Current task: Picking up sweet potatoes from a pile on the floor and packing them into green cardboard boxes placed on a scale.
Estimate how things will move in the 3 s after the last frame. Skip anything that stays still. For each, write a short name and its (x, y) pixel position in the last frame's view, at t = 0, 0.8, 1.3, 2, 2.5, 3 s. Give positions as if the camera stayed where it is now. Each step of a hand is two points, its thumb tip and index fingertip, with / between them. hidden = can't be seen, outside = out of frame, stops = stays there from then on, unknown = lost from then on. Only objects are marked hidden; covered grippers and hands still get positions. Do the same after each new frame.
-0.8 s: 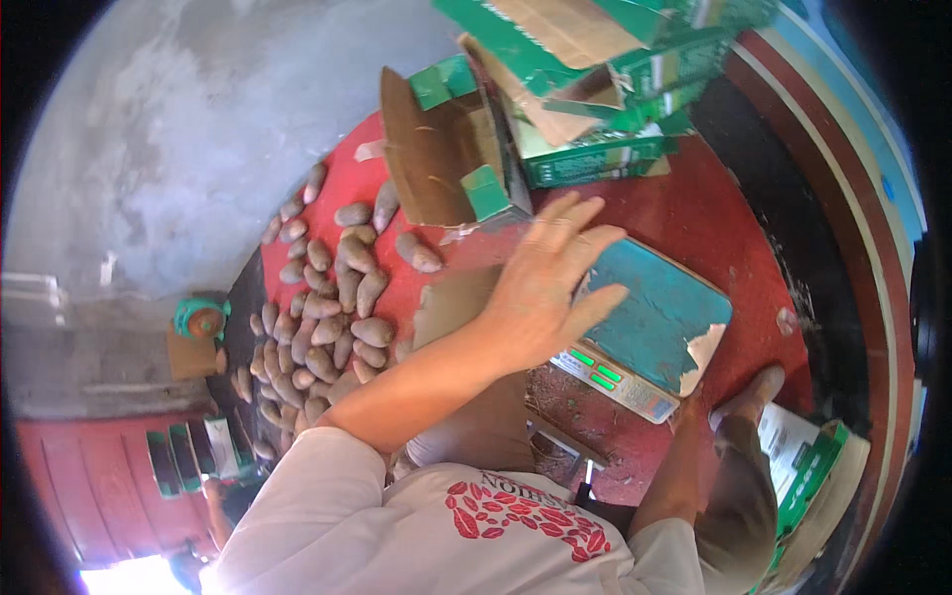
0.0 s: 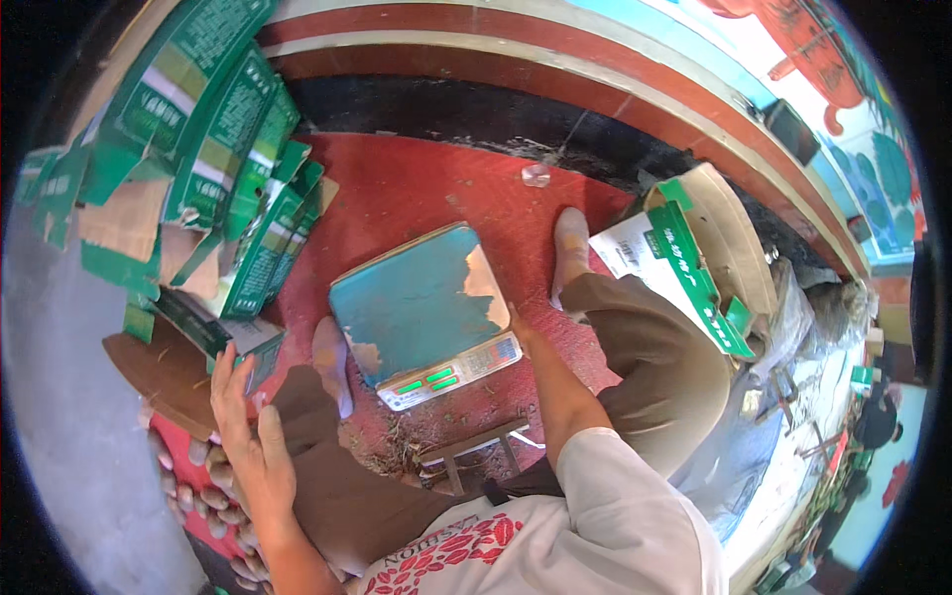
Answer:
left hand: (269, 408)/(253, 361) (280, 407)/(258, 366) (277, 413)/(251, 373) (291, 387)/(265, 359) (326, 313)/(329, 310) (341, 333)/(358, 347)
right hand: (509, 303)/(493, 326) (510, 305)/(495, 319) (525, 287)/(509, 305) (500, 209)/(494, 215) (510, 270)/(511, 276) (489, 269)/(483, 285)

